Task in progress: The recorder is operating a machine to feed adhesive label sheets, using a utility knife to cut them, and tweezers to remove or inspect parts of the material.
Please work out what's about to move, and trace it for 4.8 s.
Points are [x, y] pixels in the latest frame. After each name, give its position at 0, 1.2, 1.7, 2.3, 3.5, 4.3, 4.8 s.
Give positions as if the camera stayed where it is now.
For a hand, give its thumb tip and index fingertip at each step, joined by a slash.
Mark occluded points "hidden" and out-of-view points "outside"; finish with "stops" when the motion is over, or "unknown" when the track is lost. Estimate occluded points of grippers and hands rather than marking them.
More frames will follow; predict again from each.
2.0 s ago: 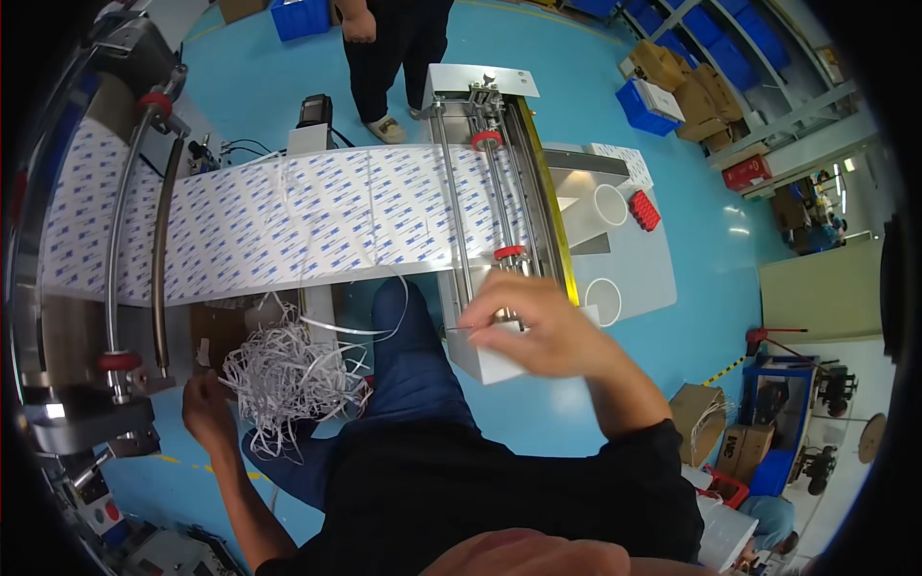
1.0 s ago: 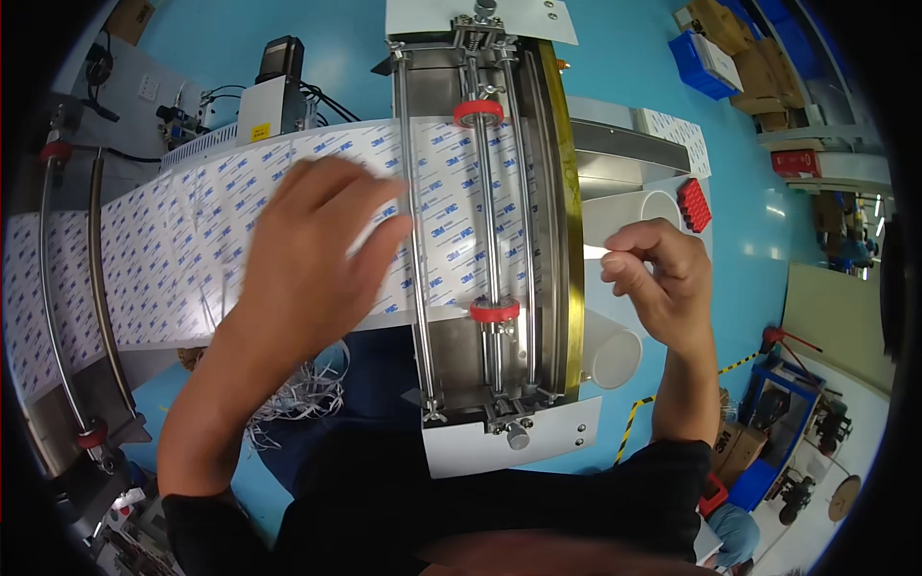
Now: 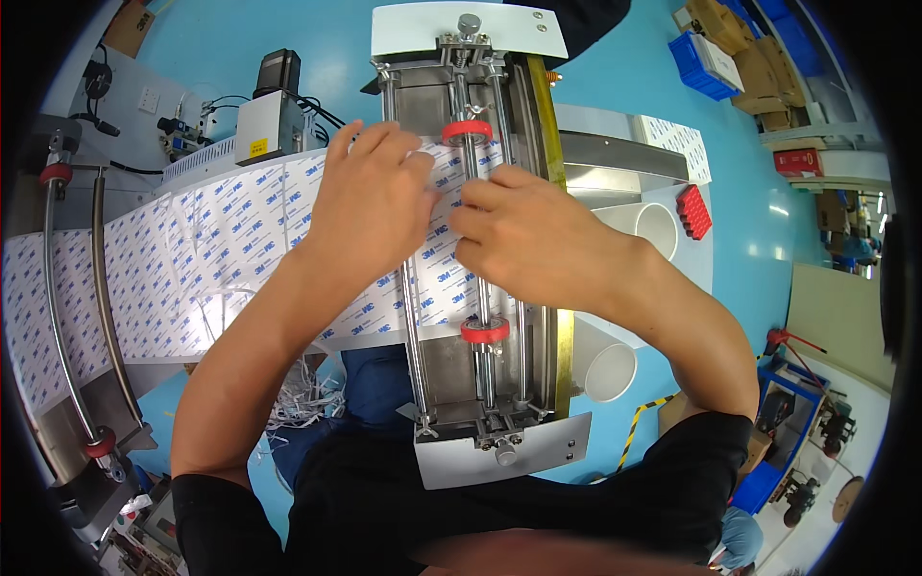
black utility knife: hidden hidden hidden hidden hidden [59, 461] [168, 529]
left hand: [422, 195]/[421, 171] [480, 136]/[492, 117] [474, 129]/[478, 115] [474, 133]/[470, 126] [187, 489]/[190, 497] [69, 461]/[70, 458] [160, 532]/[154, 512]
right hand: [495, 259]/[488, 252] [607, 175]/[613, 164] [632, 233]/[638, 225] [626, 250]/[631, 243] [650, 290]/[655, 281] [481, 541]/[485, 538] [380, 546]/[373, 541]

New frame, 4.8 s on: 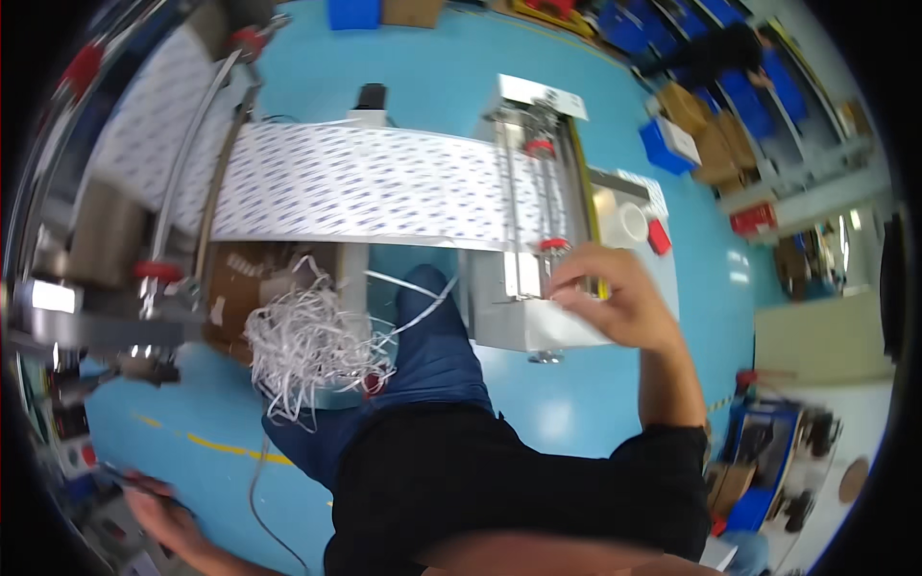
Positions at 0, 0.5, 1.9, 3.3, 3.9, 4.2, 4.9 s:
black utility knife: [144, 487] [591, 195] [566, 186] [550, 186] [554, 184] [554, 188] [560, 192]
left hand: [133, 486]/[131, 461] [561, 216]/[567, 246] [562, 137]/[556, 134] [549, 137]/[539, 135] [539, 148]/[533, 145] [538, 149]/[530, 151] [541, 152]/[537, 153]
right hand: [553, 304]/[554, 289] [572, 265]/[562, 221] [564, 211]/[554, 190] [552, 214]/[551, 186] [551, 226]/[550, 195] [553, 234]/[552, 203] [558, 236]/[557, 205]

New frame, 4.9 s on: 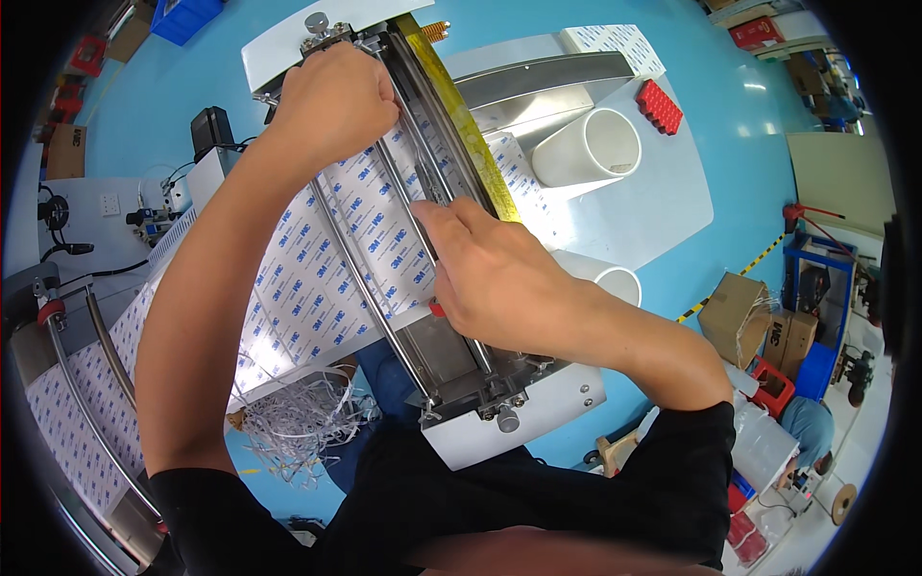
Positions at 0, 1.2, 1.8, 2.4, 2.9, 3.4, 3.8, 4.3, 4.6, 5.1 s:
black utility knife: [429, 180] [531, 193] [543, 195] [508, 187] [463, 161] [481, 147] [510, 153] [532, 155] [538, 160] [528, 166]
left hand: [377, 106]/[377, 105] [385, 110]/[389, 97] [391, 113]/[395, 103] [371, 81]/[369, 78] [379, 91]/[378, 84] [398, 99]/[393, 88] [406, 101]/[402, 99] [385, 87]/[387, 92] [381, 82]/[377, 84] [393, 91]/[387, 92]
right hand: [454, 271]/[432, 210] [543, 286]/[525, 219] [550, 291]/[538, 223] [557, 273]/[525, 212] [495, 216]/[476, 176] [515, 223]/[491, 165] [544, 238]/[520, 172] [561, 238]/[538, 174] [568, 243]/[545, 180] [567, 252]/[539, 188]

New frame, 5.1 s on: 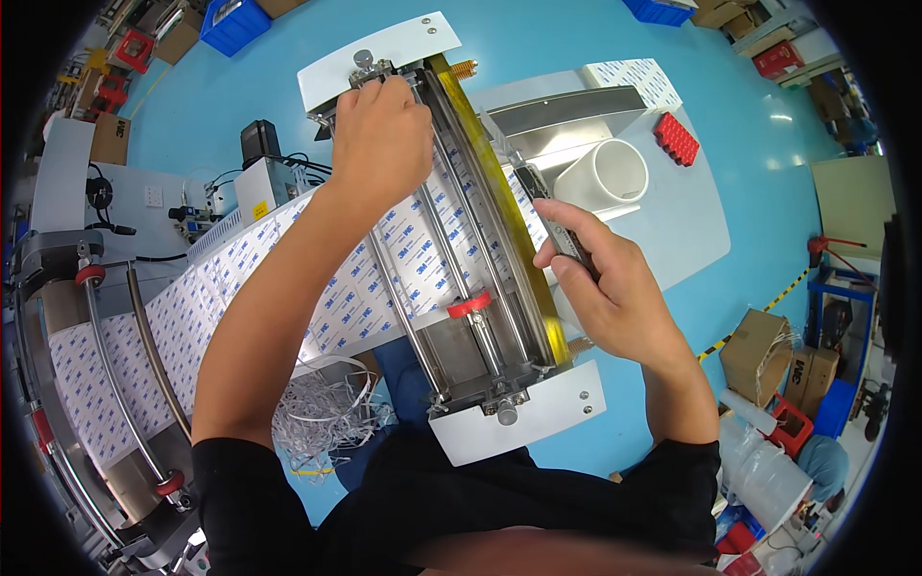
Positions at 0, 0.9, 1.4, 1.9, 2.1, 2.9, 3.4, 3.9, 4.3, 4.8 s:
black utility knife: [534, 187] [451, 84] [377, 92] [368, 85] [370, 84] [402, 103] [408, 102] [403, 78] [401, 110] [398, 101]
left hand: [427, 122]/[422, 122] [378, 188]/[378, 187] [431, 168]/[442, 170] [433, 180]/[447, 179] stops
right hand: [566, 263]/[543, 207] [455, 133]/[461, 119] [402, 120]/[414, 110] [393, 117]/[410, 115] [391, 117]/[410, 117] [425, 132]/[425, 106] [432, 131]/[442, 114] [438, 117]/[447, 104] [430, 139]/[443, 117] [431, 127]/[440, 111]

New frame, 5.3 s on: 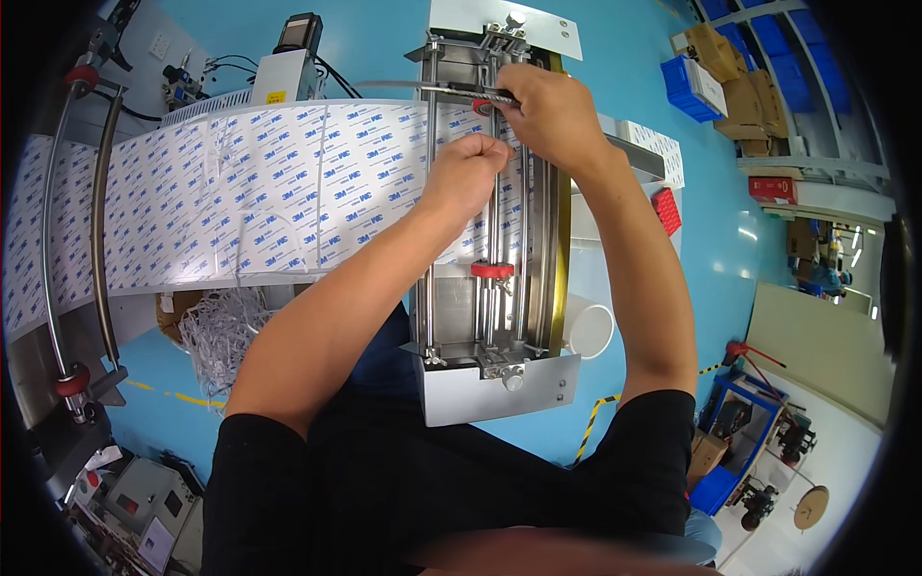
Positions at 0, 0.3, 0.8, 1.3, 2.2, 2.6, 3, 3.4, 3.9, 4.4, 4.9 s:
black utility knife: [461, 91] [456, 97] [437, 93] [438, 75] [424, 84] [423, 92] [422, 83] [420, 54] [423, 64] [512, 6] [548, 13]
right hand: [506, 100]/[512, 88] [506, 106]/[507, 90] [488, 99]/[486, 84] [489, 99]/[490, 82] [489, 91]/[480, 81] [490, 95]/[474, 84] [488, 89]/[475, 80] [470, 74]/[474, 67] [482, 80]/[483, 70] [510, 56]/[534, 59] [530, 72]/[560, 73]

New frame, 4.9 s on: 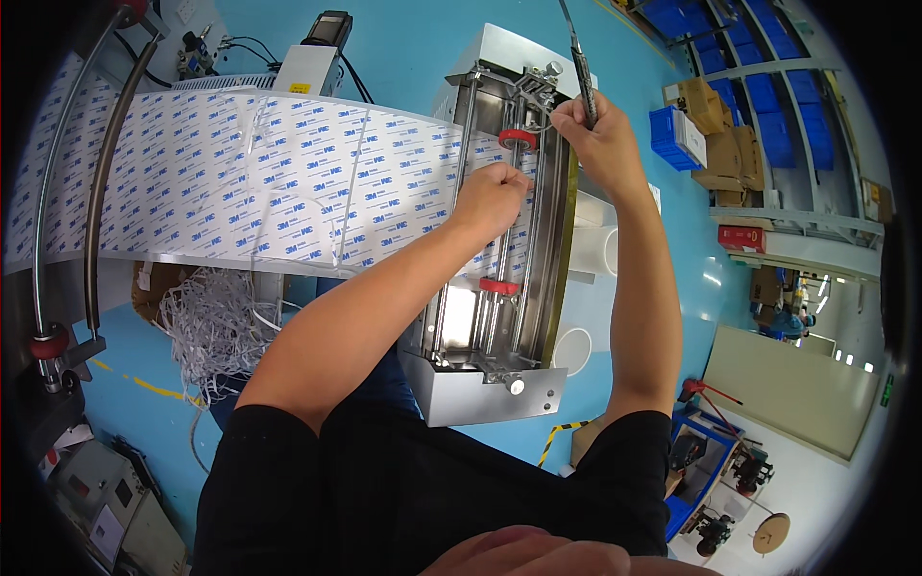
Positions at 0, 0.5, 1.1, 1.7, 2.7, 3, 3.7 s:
black utility knife: [582, 69] [657, 163] [622, 230] [626, 292] [668, 342] [666, 351] hidden
left hand: [521, 182]/[525, 189] [540, 180]/[546, 191] [556, 261]/[551, 267] [595, 273]/[586, 295] unknown
right hand: [555, 117]/[581, 123] [585, 192]/[615, 204] [558, 271]/[593, 277] [601, 282]/[603, 274] [628, 341]/[626, 339] [627, 350]/[623, 348] unknown

